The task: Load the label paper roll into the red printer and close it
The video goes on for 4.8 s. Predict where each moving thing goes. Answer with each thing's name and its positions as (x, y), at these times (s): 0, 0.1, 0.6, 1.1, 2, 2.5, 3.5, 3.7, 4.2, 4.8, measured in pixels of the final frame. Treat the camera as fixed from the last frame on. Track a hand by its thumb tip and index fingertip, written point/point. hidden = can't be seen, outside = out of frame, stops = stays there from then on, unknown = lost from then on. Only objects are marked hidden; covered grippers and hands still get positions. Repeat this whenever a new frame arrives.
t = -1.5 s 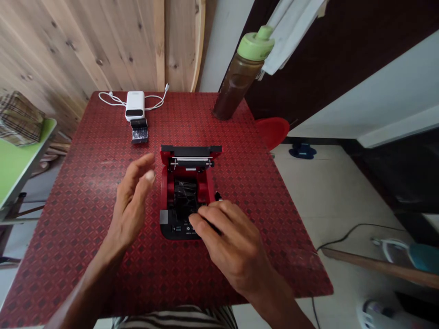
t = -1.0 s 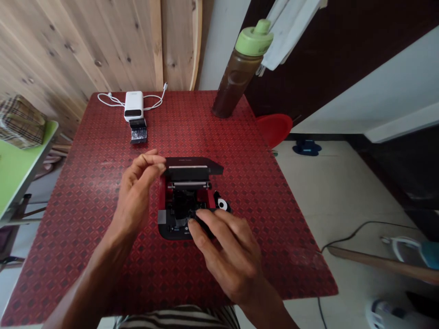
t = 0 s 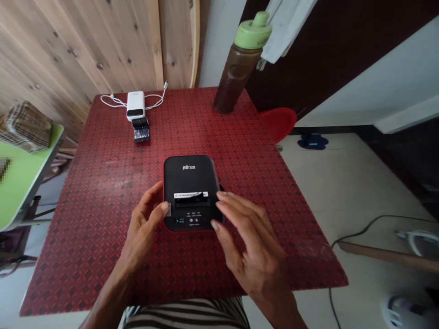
black label paper roll with white end: hidden hidden hidden (188, 183) (185, 182) (183, 181) (219, 169) (220, 168) stops
black label paper roll with white end: (226, 196) (226, 196) (226, 196) (226, 196) (226, 196) (226, 196) (226, 196) (226, 196) (226, 196) (253, 199)
right hand: (215, 219)/(213, 205) (220, 223)/(221, 205) (213, 225)/(228, 200) (213, 225)/(229, 200) (186, 174)/(178, 173) (187, 183)/(185, 185) (214, 174)/(216, 170) (219, 172)/(222, 173) (231, 181)/(230, 170) (237, 204)/(238, 195)

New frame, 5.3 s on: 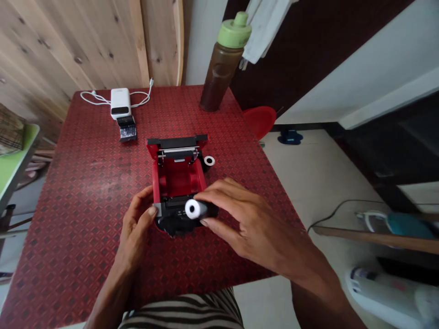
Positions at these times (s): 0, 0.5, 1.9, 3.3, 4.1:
black label paper roll with white end: (195, 209) (174, 183) (178, 189) hidden (178, 186)
left hand: (155, 203)/(156, 187) (156, 203)/(156, 187) (137, 136)/(154, 145) (156, 203)/(155, 183) (160, 201)/(156, 180)
right hand: (205, 214)/(194, 207) (180, 184)/(175, 188) (194, 206)/(188, 214) (200, 222)/(214, 195) (191, 225)/(205, 194)

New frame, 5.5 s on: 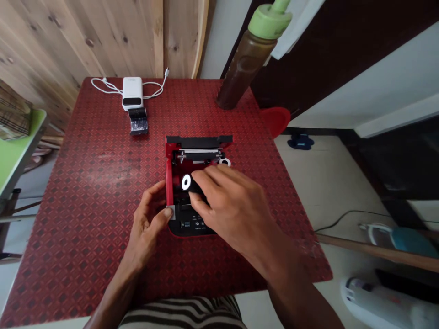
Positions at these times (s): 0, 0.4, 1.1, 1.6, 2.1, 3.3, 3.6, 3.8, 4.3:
black label paper roll with white end: (226, 163) (226, 163) (226, 163) (227, 164) (239, 201) (187, 186) (189, 179) (191, 181) (196, 184)
black label paper roll with white end: (191, 183) (259, 196) (234, 203) stops
left hand: (171, 205)/(168, 182) (167, 204)/(166, 182) (167, 204)/(167, 183) (168, 204)/(166, 183) (168, 204)/(167, 183) (171, 205)/(168, 183) (171, 204)/(168, 183) (169, 202)/(168, 183) (152, 129)/(167, 148)
right hand: (198, 184)/(194, 186) (245, 199)/(251, 190) (238, 216)/(238, 195) (220, 170)/(222, 163) (241, 208)/(229, 189) (195, 173)/(184, 179) (201, 198)/(176, 191) (197, 193)/(188, 199) (211, 221)/(197, 211)

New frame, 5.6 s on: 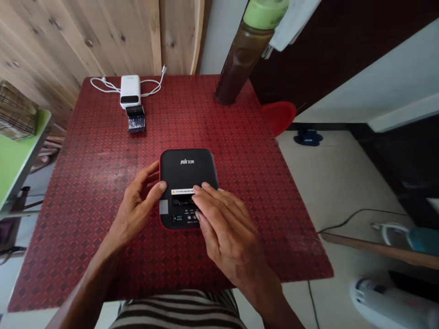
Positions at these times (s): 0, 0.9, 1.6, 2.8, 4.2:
black label paper roll with white end: hidden hidden (186, 179) (178, 182) (217, 168)
left hand: (165, 181)/(165, 163) (166, 197)/(164, 173) (165, 198)/(163, 173) stops
right hand: (205, 210)/(192, 201) (220, 221)/(227, 198) (214, 189)/(202, 184) (183, 170)/(177, 172) (216, 176)/(211, 164)

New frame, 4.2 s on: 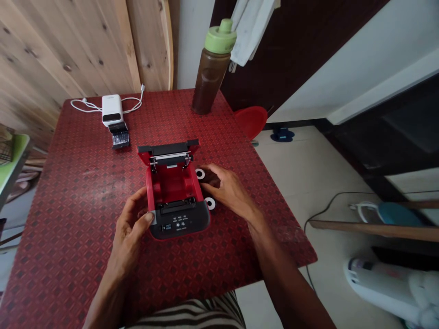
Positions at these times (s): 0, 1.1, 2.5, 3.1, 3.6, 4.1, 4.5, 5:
black label paper roll with white end: (209, 204) (223, 223) (170, 188) (166, 190) (167, 191) (170, 195) (174, 205) hidden
left hand: (151, 209)/(148, 188) (152, 209)/(149, 190) (152, 209)/(151, 190) (152, 208)/(150, 190) (152, 210)/(150, 191) (130, 162)/(143, 153) (149, 180)/(146, 171) (154, 196)/(149, 176)
right hand: (200, 182)/(195, 172) (221, 235)/(211, 216) (178, 187)/(169, 191) (169, 199)/(174, 213) (173, 192)/(172, 204) (189, 217)/(176, 219) (189, 221)/(176, 222) (187, 213)/(178, 212)

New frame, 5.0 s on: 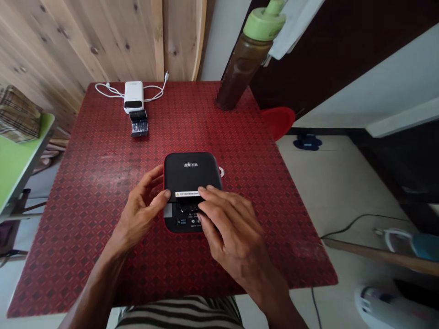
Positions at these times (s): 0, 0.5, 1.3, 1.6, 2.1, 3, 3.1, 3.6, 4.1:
black label paper roll with white end: hidden hidden hidden hidden (192, 174) (185, 184) (185, 184) (186, 181) (249, 207)
left hand: (172, 188)/(167, 167) (169, 190)/(167, 169) (170, 202)/(168, 175) (172, 200)/(169, 175) (168, 202)/(167, 176) (189, 229)/(167, 177) stops
right hand: (206, 211)/(197, 208) (212, 213)/(210, 196) (220, 218)/(223, 198) (221, 218)/(223, 198) (220, 217)/(228, 195) (190, 178)/(183, 181) (190, 177)/(183, 181) (195, 185)/(185, 179) (239, 205)/(248, 201)

